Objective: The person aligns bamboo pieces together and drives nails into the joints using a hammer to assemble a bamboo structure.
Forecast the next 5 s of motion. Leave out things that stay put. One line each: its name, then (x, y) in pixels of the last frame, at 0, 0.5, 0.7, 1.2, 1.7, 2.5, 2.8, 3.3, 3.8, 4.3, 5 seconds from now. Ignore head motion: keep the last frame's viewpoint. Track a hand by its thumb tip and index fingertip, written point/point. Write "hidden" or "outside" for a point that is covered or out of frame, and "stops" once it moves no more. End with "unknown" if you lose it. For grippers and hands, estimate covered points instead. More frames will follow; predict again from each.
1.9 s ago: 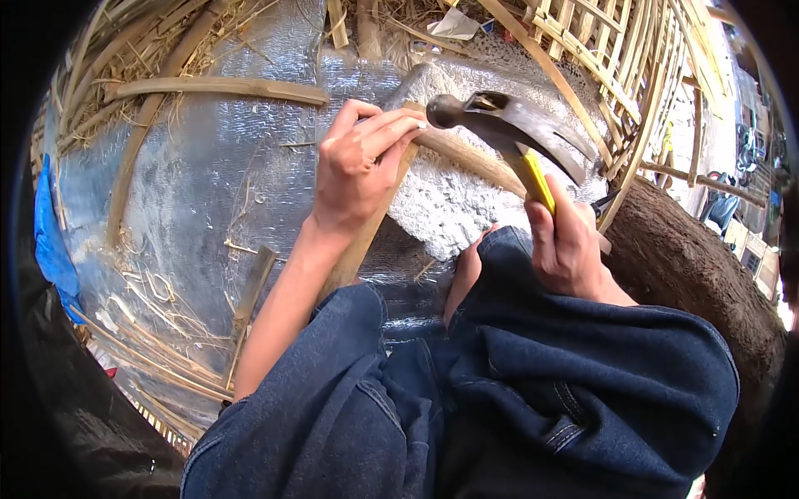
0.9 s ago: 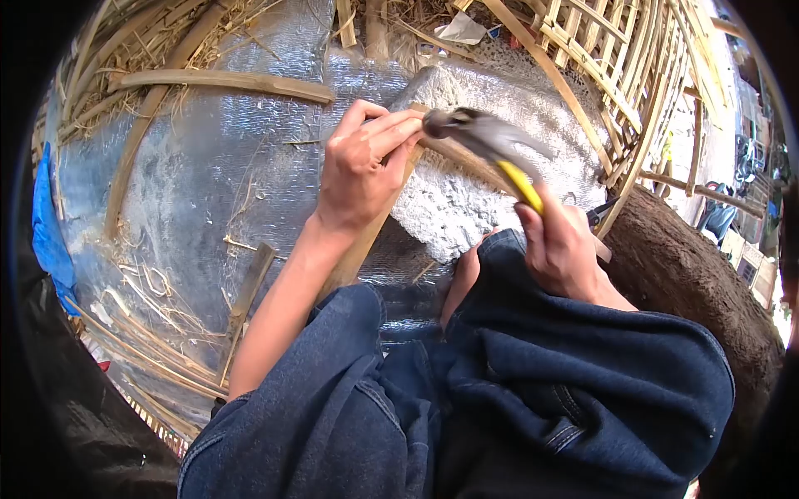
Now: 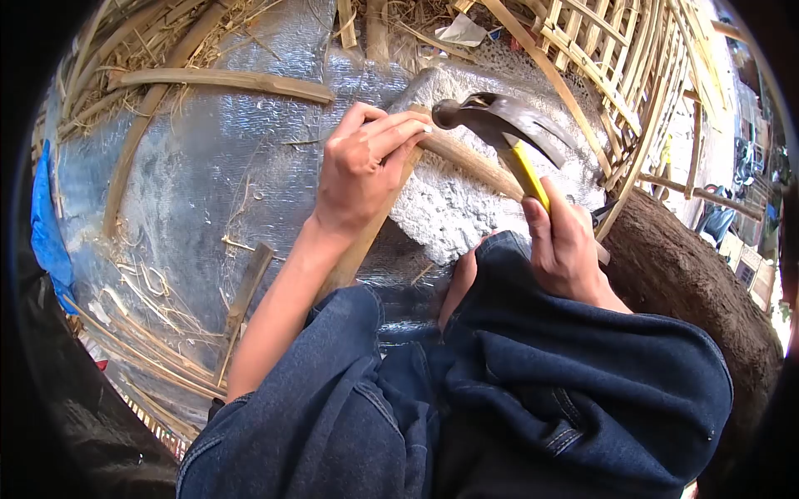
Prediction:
claw hammer with yellow and black handle: (522, 167) (510, 173) (503, 172) (516, 169) (520, 168) (515, 176) (523, 175) (524, 174) (534, 183) (533, 175) (497, 172)
right hand: (520, 205)/(530, 205) (511, 212)/(522, 207) (510, 209)/(518, 204) (518, 205)/(527, 205) (513, 206)/(522, 209) (516, 209)/(517, 198) (514, 214)/(519, 203) (514, 212)/(522, 208) (516, 213)/(525, 212) (520, 208)/(520, 197) (503, 205)/(511, 205)

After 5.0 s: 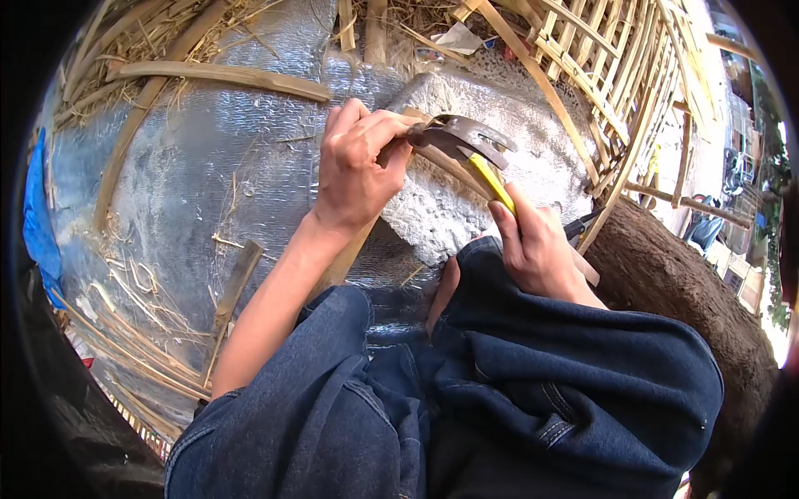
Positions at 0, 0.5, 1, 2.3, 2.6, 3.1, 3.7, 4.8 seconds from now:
claw hammer with yellow and black handle: (488, 176) (509, 175) (494, 174) (543, 231) (531, 201) (494, 181) (500, 148) (487, 225)
wide bamboo slat: (348, 253) (346, 255) (345, 254) (345, 247) (339, 259) (347, 250) (359, 208) (291, 36)
narrow bamboo strip: (478, 187) (486, 189) (482, 187) (504, 216) (479, 194) (529, 231) (529, 229) (358, 254)
left hand: (411, 141)/(410, 135) (412, 140)/(411, 136) (410, 138)/(412, 134) (422, 150)/(421, 136) (425, 155)/(424, 138) (419, 146)/(381, 115) (367, 225)/(348, 246) (243, 35)/outside
right hand: (493, 207)/(501, 208) (505, 206)/(513, 202) (497, 210)/(507, 202) (551, 270)/(549, 279) (526, 232)/(514, 225) (485, 212)/(484, 215) (471, 188)/(498, 185) (458, 206)/(440, 205)

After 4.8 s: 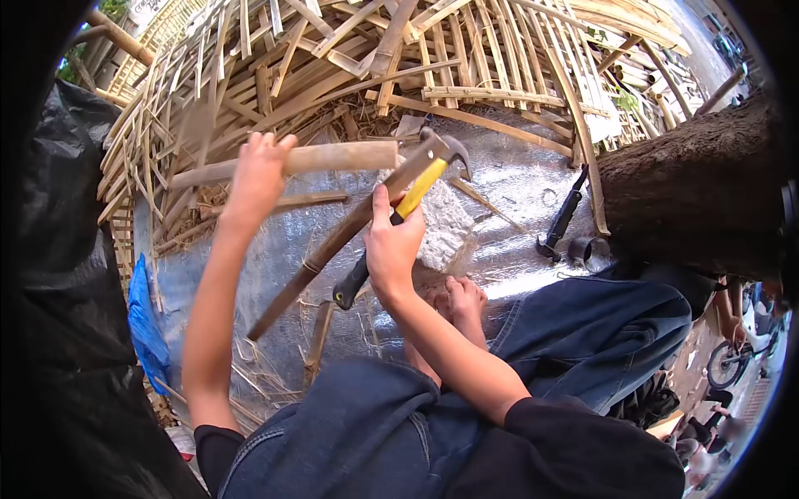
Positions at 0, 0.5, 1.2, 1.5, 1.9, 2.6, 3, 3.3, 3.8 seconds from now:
claw hammer with yellow and black handle: (412, 200) (448, 254) (476, 256) (476, 247) (455, 250) (497, 221) (510, 205) (506, 190) (484, 215)
wide bamboo slat: (293, 160) (310, 201) (368, 211) (369, 184) (371, 196) (379, 196) (388, 189) (386, 195) (372, 193)
narrow bamboo strip: (343, 235) (380, 279) (409, 296) (413, 282) (392, 282) (375, 276) (391, 281) (395, 274) (405, 284)
left hand: (275, 164)/(289, 140) (337, 208)/(349, 200) (417, 246)/(426, 235) (395, 203)/(405, 196) (364, 200)/(381, 166) (369, 289)/(370, 316) (377, 296)/(379, 319) (379, 290)/(378, 308) (396, 295)/(394, 312)
right hand: (377, 192)/(381, 201) (415, 249)/(429, 255) (437, 260)/(453, 259) (435, 253)/(453, 254) (418, 255)/(433, 256) (459, 240)/(486, 233) (473, 215)/(496, 211) (474, 192)/(492, 199) (458, 227)/(472, 221)

